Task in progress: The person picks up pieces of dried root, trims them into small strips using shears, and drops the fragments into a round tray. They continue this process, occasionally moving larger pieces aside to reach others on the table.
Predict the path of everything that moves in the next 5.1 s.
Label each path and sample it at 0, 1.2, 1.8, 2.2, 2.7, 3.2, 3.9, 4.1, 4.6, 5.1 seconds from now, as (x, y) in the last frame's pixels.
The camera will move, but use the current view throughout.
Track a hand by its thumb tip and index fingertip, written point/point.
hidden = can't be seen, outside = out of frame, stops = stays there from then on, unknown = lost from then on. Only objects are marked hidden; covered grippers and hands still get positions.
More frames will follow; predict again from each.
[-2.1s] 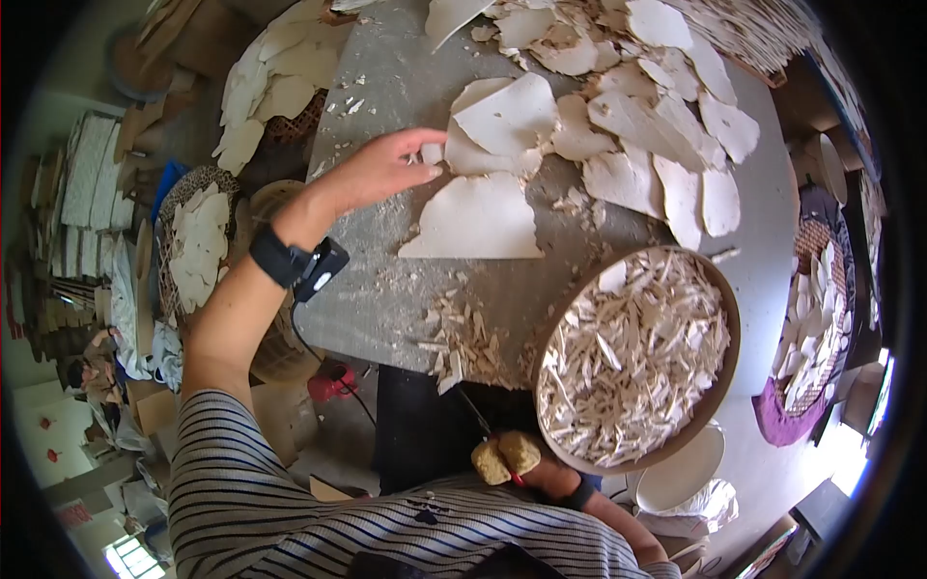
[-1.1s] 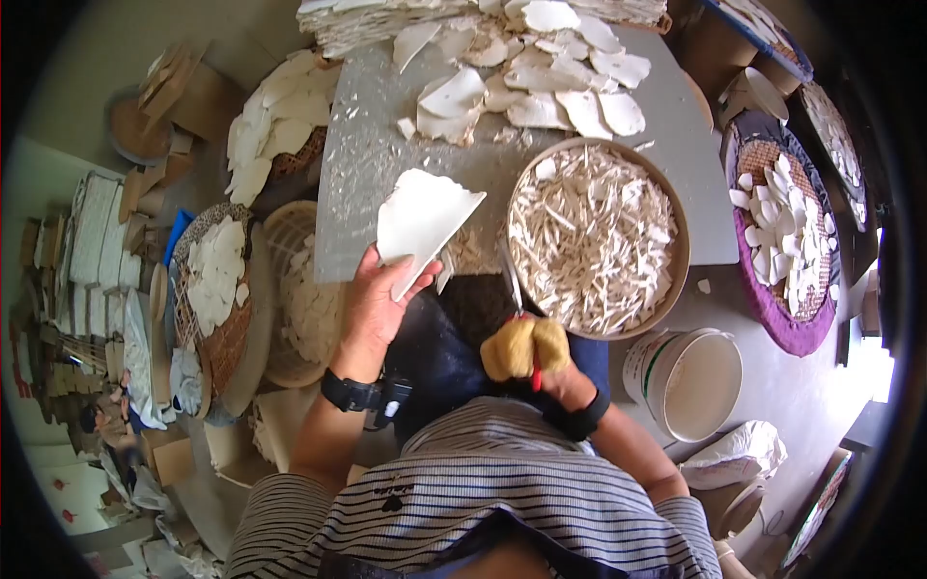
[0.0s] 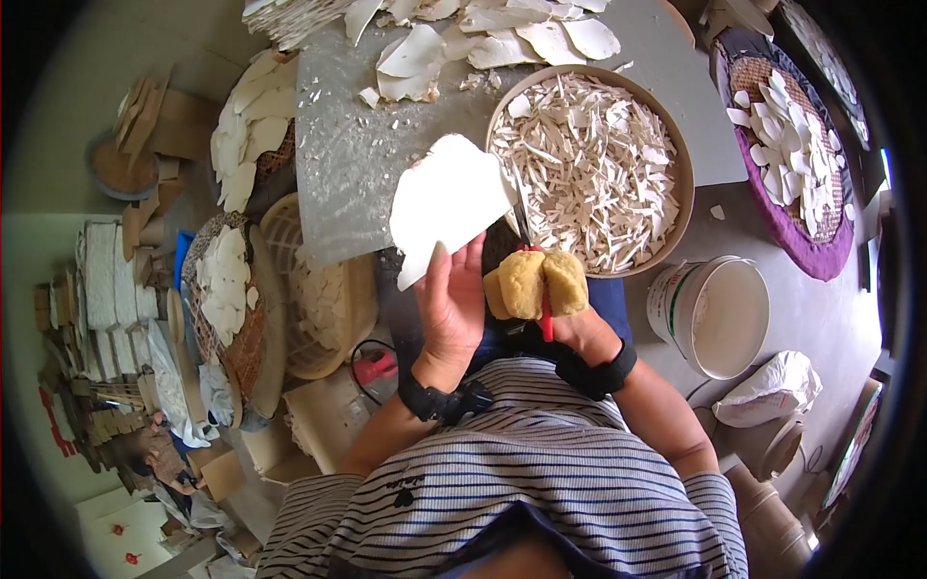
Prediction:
red shears with yellow padded handles: (532, 253) (524, 266) (511, 271) (490, 266) (493, 267) (486, 279) (490, 277) (490, 271) stops
large half-round white root slice: (448, 200) (449, 214) (435, 236) (417, 244) (418, 243) (408, 238) (417, 236) (425, 240) (416, 239) (421, 245)
left hand: (433, 242)/(439, 214) (452, 222)/(455, 210) (441, 246)/(442, 234) (423, 256)/(421, 239) (420, 254)/(418, 233) (407, 247)/(364, 227) (421, 247)/(383, 215) (425, 253)/(389, 214) (417, 250)/(388, 210) (416, 257)/(399, 213)
right hand: (510, 289)/(503, 259) (516, 291)/(509, 271) (507, 290)/(497, 276) (485, 302)/(478, 287) (481, 299)/(475, 284) (481, 317)/(473, 292) (476, 319)/(470, 299) (479, 314)/(470, 290) stops

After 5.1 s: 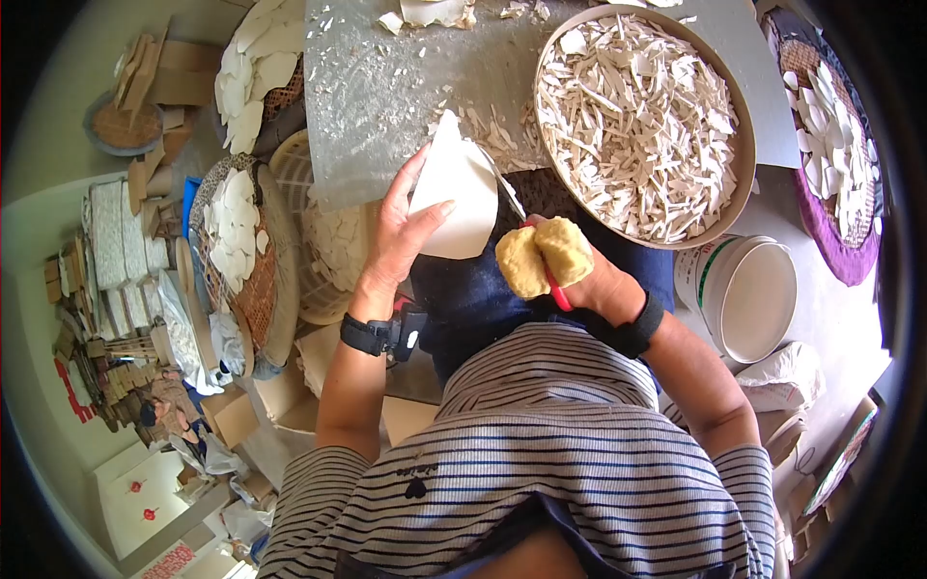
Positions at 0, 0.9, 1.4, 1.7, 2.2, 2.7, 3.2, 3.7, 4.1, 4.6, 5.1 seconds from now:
red shears with yellow padded handles: (530, 227) (535, 233) (513, 267) (525, 265) (563, 234) (538, 239) (533, 212) (548, 237) (554, 242) (551, 244) (531, 217)
large half-round white root slice: (456, 193) (402, 167) (379, 148) (380, 144) (327, 91) hidden hidden hidden hidden hidden hidden
small white root chip: (391, 22) (391, 22) (391, 22) (391, 22) (391, 22) (403, 57) (421, 111) hidden hidden hidden hidden
white root slice with a pointed corner: outside outside outside outside outside outside outside outside outside (392, 47) (457, 197)
left hand: (450, 208)/(429, 153) (385, 179)/(399, 162) (366, 180)/(382, 156) (367, 179)/(381, 152) (312, 103)/(320, 103) (392, 30)/(394, 19) (399, 117)/(408, 107) (438, 79)/(442, 69) outside (368, 55)/(374, 49) (439, 224)/(433, 184)
right hand: (519, 277)/(512, 251) (531, 286)/(514, 256) (511, 341)/(495, 274) (536, 311)/(513, 269) (568, 273)/(550, 245) (538, 269)/(526, 254) (536, 250)/(523, 231) (543, 283)/(536, 247) (551, 290)/(547, 253) (547, 283)/(542, 258) (514, 276)/(496, 242)

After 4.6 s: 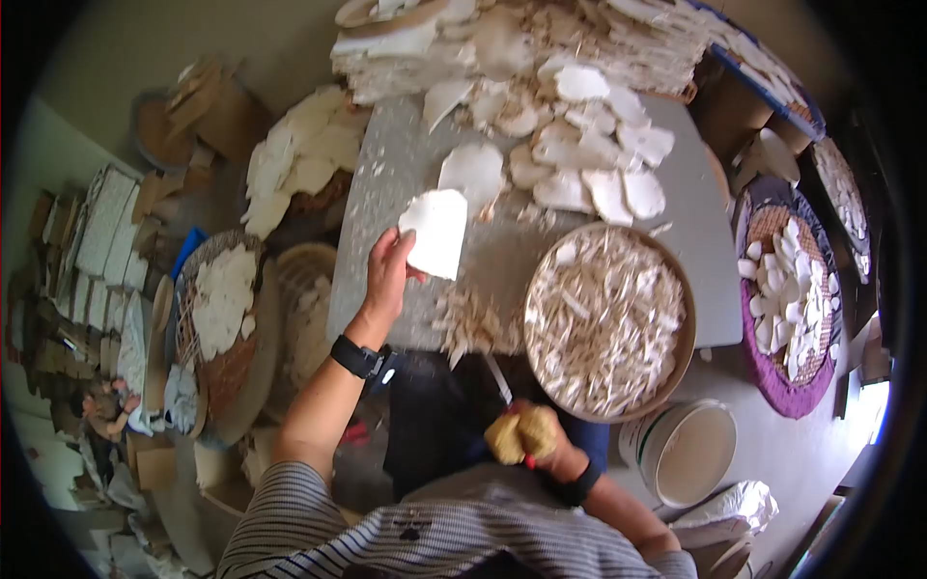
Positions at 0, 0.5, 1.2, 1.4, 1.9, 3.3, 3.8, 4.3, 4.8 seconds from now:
red shears with yellow padded handles: (514, 411) (504, 390) (506, 414) (520, 405) (515, 401) stops
white root slice with a pointed corner: (435, 232) (453, 369) (437, 363) (446, 342) (455, 376) (457, 364) (461, 370) (454, 353) (459, 360)
left hand: (419, 238)/(423, 233) (440, 386)/(440, 354) (412, 359)/(421, 336) (408, 357)/(421, 349) (447, 380)/(436, 337) (446, 366)/(443, 338) (451, 368)/(444, 331) (457, 356)/(438, 328) (457, 359)/(443, 330)
right hand: (506, 439)/(505, 420) (483, 431)/(474, 404) (493, 437)/(497, 424) (499, 439)/(505, 418) (496, 433)/(487, 417) (490, 436)/(486, 419) (494, 432)/(490, 417) (496, 427)/(491, 407) (504, 418)/(497, 410)

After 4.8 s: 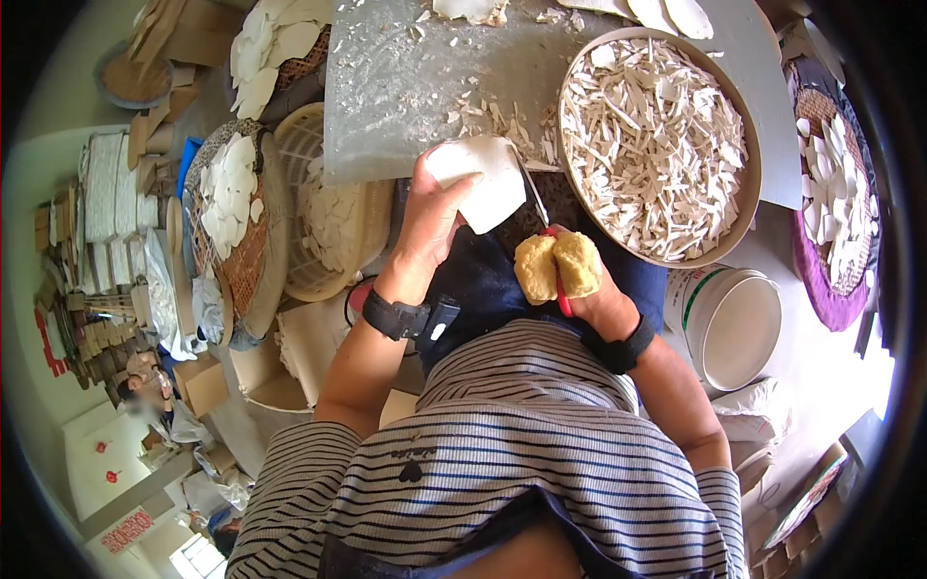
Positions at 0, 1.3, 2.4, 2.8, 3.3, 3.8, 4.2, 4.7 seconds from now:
white root slice with a pointed corner: (481, 181) (485, 176) (481, 190) (451, 157) (463, 177) (205, 169) hidden hidden
broad oval white root slice: (469, 9) (469, 9) (469, 9) (469, 9) (469, 9) (469, 9) (469, 9) outside
left hand: (477, 178)/(456, 146) (478, 180)/(455, 133) (454, 188)/(468, 174) (437, 189)/(439, 157) (450, 202)/(422, 146) (248, 172)/(249, 156) (446, 7)/(426, 4) (444, 7)/outside
right hand: (544, 255)/(535, 244) (535, 267)/(531, 246) (553, 271)/(545, 241) (530, 276)/(514, 260) (567, 239)/(544, 226) (536, 283)/(532, 257) (535, 283)/(535, 265) (539, 285)/(536, 264)

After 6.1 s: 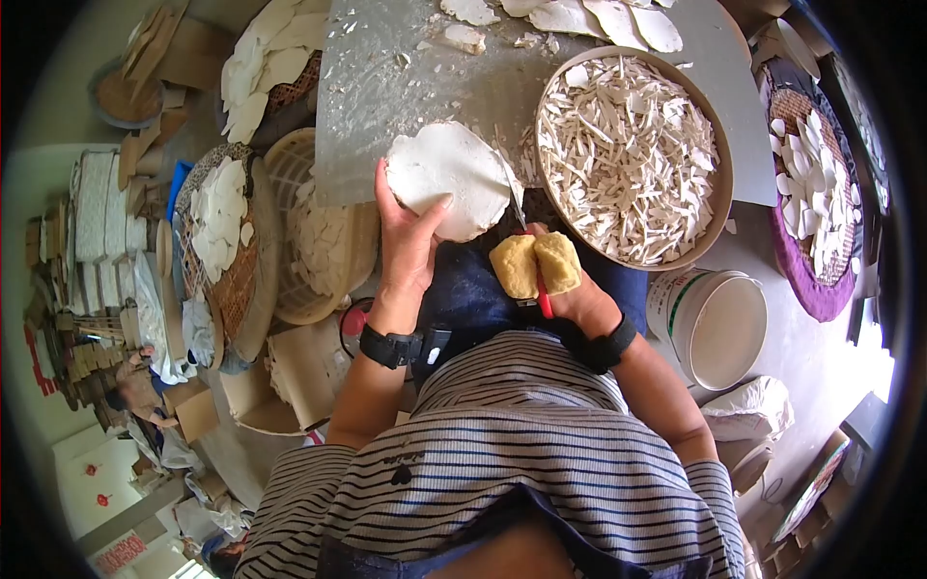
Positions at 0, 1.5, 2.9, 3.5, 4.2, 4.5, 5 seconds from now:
broad oval white root slice: (448, 179) (468, 200) (457, 180) (450, 188) (451, 197) (449, 200) (435, 184)
left hand: (443, 198)/(385, 163) (459, 227)/(421, 164) (446, 208)/(409, 169) (443, 213)/(415, 182) (442, 214)/(400, 180) (441, 217)/(400, 178) (424, 206)/(378, 175)

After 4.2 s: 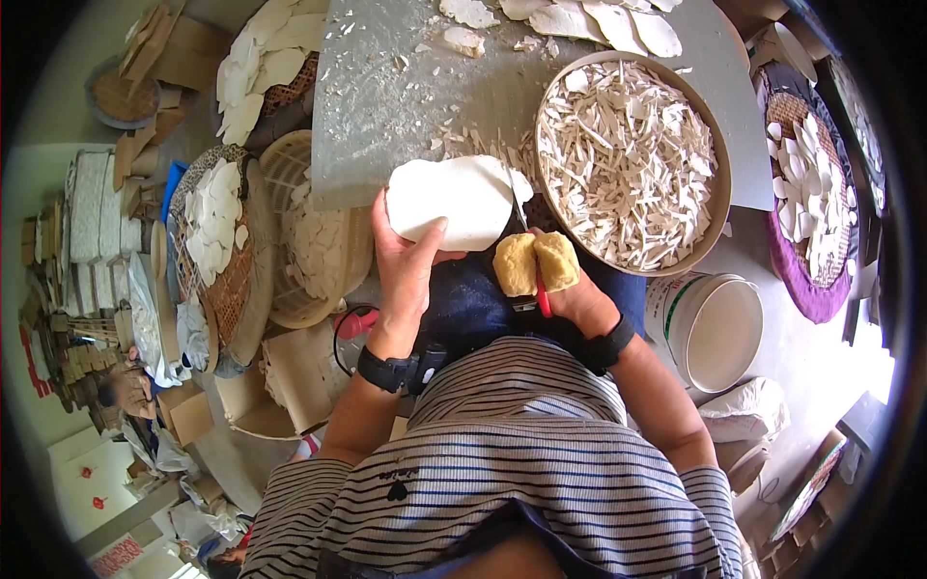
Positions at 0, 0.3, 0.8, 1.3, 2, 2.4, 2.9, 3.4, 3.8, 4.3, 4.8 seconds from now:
red shears with yellow padded handles: (530, 234) (531, 240) (527, 248) (526, 250) (528, 245) (530, 242) (526, 248) (523, 249) (523, 254) (519, 264) (539, 244)
broad oval white root slice: (450, 203) (448, 206) (434, 190) (443, 193) (464, 204) (470, 215) (451, 219) (442, 231) (440, 235) (435, 250) (419, 191)
left hand: (441, 220)/(399, 185) (441, 223)/(399, 183) (423, 212)/(376, 180) (438, 217)/(395, 168) (450, 219)/(420, 171) (454, 226)/(436, 176) (438, 230)/(433, 177) (423, 229)/(415, 192) (421, 228)/(424, 191) (420, 237)/(433, 200) (369, 208)/(383, 203)
right hand: (512, 277)/(503, 253) (515, 273)/(506, 256) (505, 288)/(497, 266) (506, 293)/(500, 274) (511, 283)/(509, 266) (511, 279)/(512, 266) (509, 292)/(503, 271) (514, 291)/(509, 271) (511, 300)/(503, 281) (513, 307)/(508, 285) (521, 302)/(510, 269)

